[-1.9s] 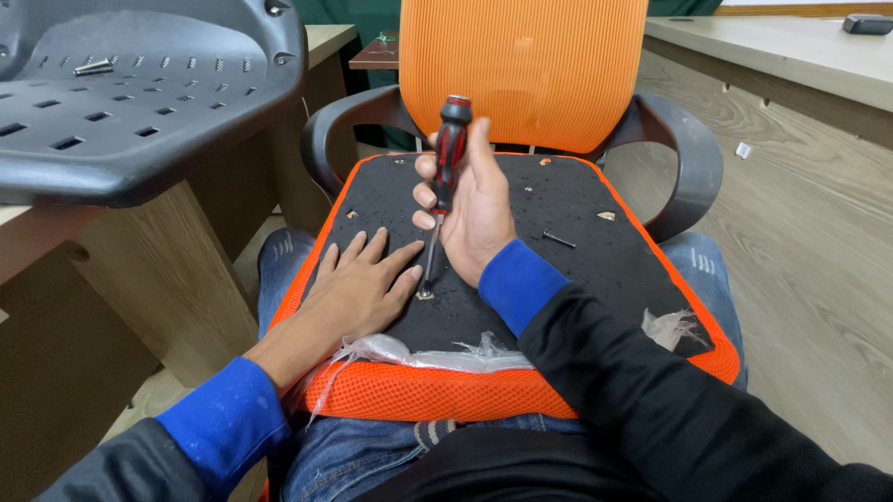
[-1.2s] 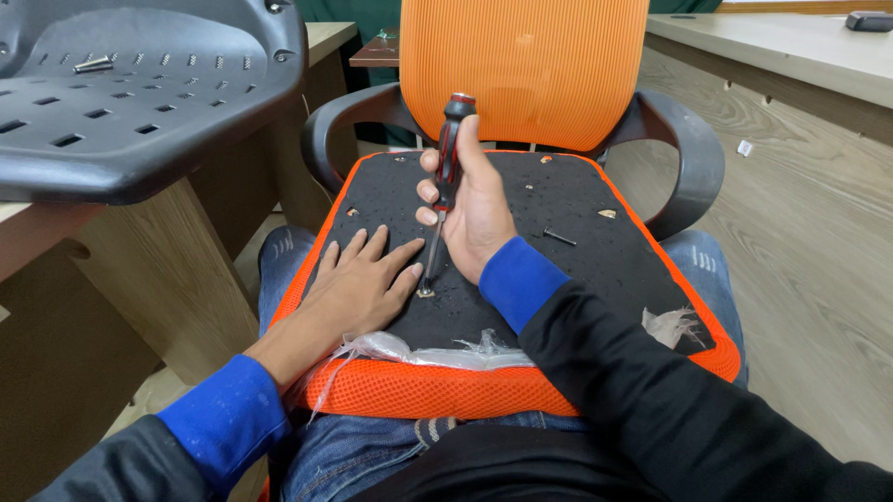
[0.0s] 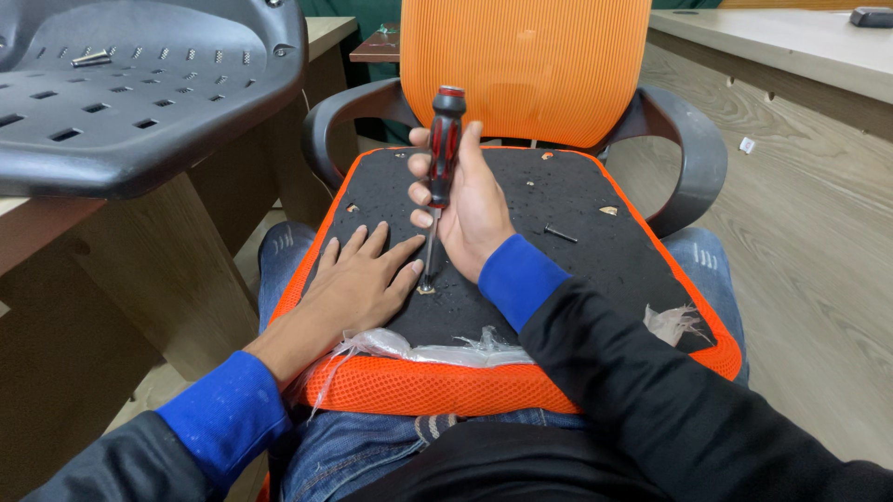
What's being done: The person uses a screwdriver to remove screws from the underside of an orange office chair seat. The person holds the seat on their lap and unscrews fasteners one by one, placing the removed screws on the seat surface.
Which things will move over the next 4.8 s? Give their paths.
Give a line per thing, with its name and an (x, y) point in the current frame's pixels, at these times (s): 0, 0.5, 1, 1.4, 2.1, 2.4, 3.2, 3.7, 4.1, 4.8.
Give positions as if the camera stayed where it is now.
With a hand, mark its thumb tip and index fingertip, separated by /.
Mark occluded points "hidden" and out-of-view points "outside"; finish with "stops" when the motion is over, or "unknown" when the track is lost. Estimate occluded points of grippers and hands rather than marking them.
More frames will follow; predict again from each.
right hand: (480, 119)/(415, 138) (471, 118)/(436, 134) (481, 118)/(419, 136) (487, 118)/(428, 138) (491, 119)/(437, 141) (488, 119)/(419, 138) (480, 115)/(440, 140) (481, 112)/(421, 138) (487, 115)/(437, 139) (490, 117)/(439, 142)

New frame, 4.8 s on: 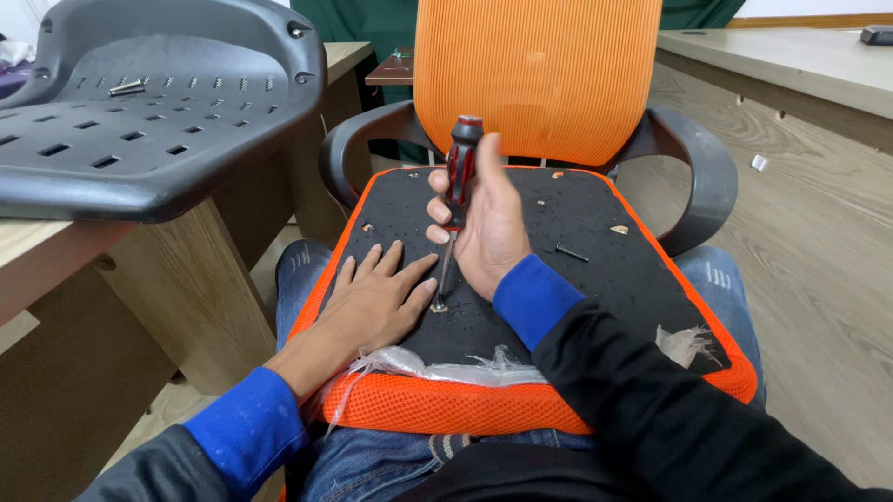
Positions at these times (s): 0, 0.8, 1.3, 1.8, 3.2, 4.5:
right hand: (503, 143)/(454, 167) (512, 139)/(452, 164) (521, 141)/(460, 165) (506, 141)/(448, 164) (497, 141)/(458, 162) (513, 141)/(456, 158)

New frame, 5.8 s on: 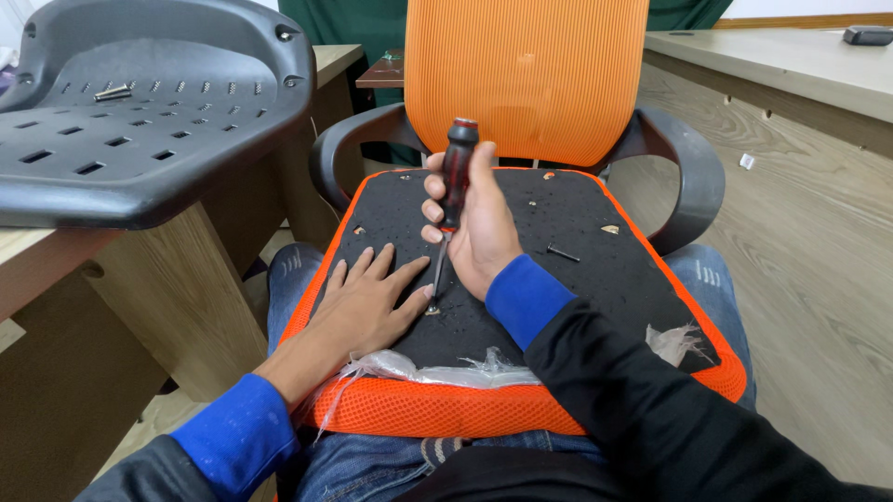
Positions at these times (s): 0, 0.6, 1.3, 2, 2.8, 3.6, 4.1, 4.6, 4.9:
right hand: (492, 141)/(434, 164) (489, 142)/(436, 164) (492, 143)/(439, 166) (494, 141)/(435, 165) (482, 142)/(440, 168) (466, 149)/(415, 176) (464, 151)/(428, 172) (475, 143)/(421, 181) (475, 143)/(419, 175)

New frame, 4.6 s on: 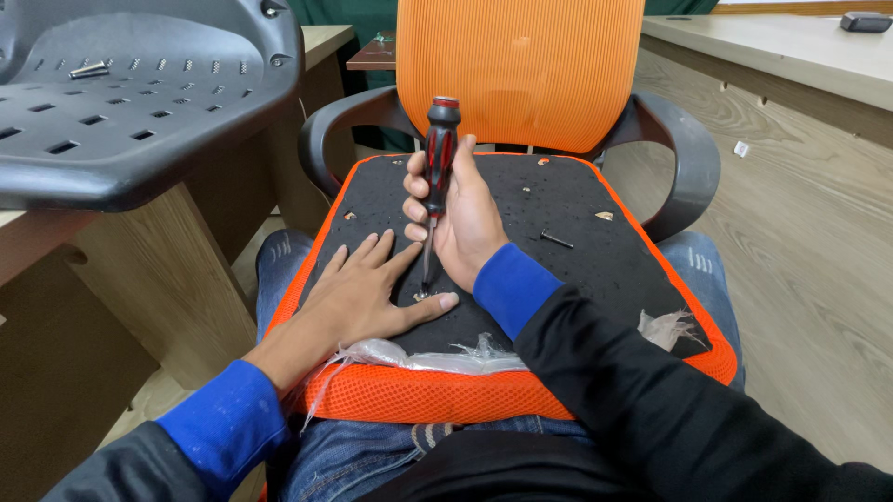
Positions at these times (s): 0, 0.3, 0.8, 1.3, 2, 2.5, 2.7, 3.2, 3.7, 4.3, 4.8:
left hand: (450, 309)/(413, 241) (452, 311)/(413, 244) (452, 310)/(415, 246) (452, 310)/(413, 245) (451, 309)/(413, 246) (451, 309)/(414, 246) (452, 308)/(415, 246) (451, 309)/(414, 246) (451, 308)/(413, 247) (447, 309)/(411, 249) (419, 280)/(405, 240)
right hand: (470, 125)/(414, 164) (470, 125)/(412, 158) (460, 132)/(419, 157) (472, 121)/(415, 158) (476, 126)/(417, 154) (465, 129)/(425, 152) (480, 127)/(415, 151) (468, 130)/(426, 152) (476, 124)/(416, 150) (476, 123)/(420, 155) (481, 128)/(438, 152)

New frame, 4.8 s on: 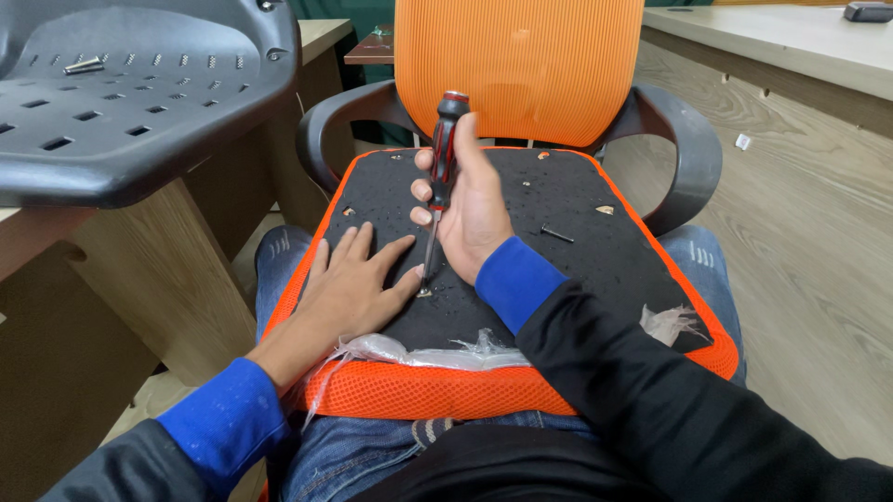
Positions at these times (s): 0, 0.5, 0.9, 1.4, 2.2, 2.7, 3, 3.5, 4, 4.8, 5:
right hand: (479, 122)/(436, 147) (481, 119)/(422, 139) (490, 121)/(428, 143) (479, 117)/(431, 137) (483, 116)/(423, 142) (491, 122)/(434, 146) (492, 121)/(436, 146) (476, 121)/(430, 142) (484, 121)/(425, 142) (484, 120)/(436, 145) (498, 119)/(432, 145)

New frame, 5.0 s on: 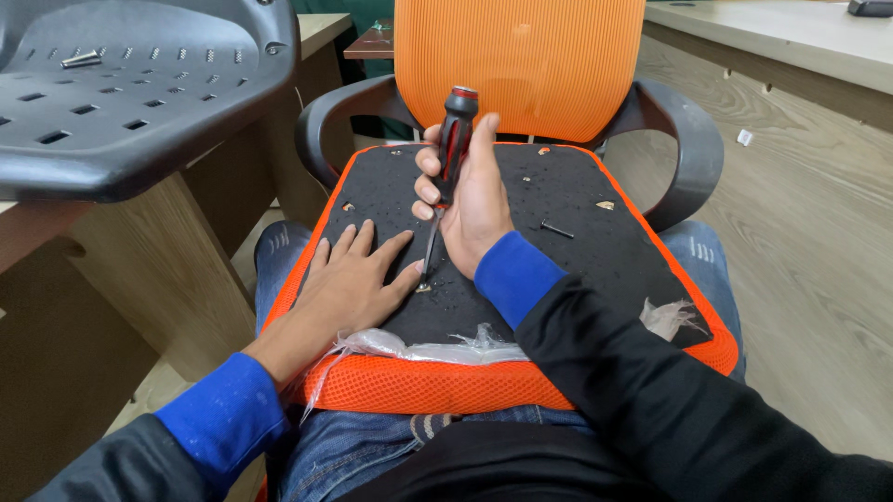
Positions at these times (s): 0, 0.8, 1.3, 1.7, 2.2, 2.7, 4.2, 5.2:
right hand: (500, 112)/(432, 138) (472, 115)/(437, 140) (489, 111)/(430, 139) (488, 113)/(429, 140) (479, 114)/(439, 141) (489, 110)/(424, 134) (497, 117)/(443, 143) (506, 118)/(449, 141)

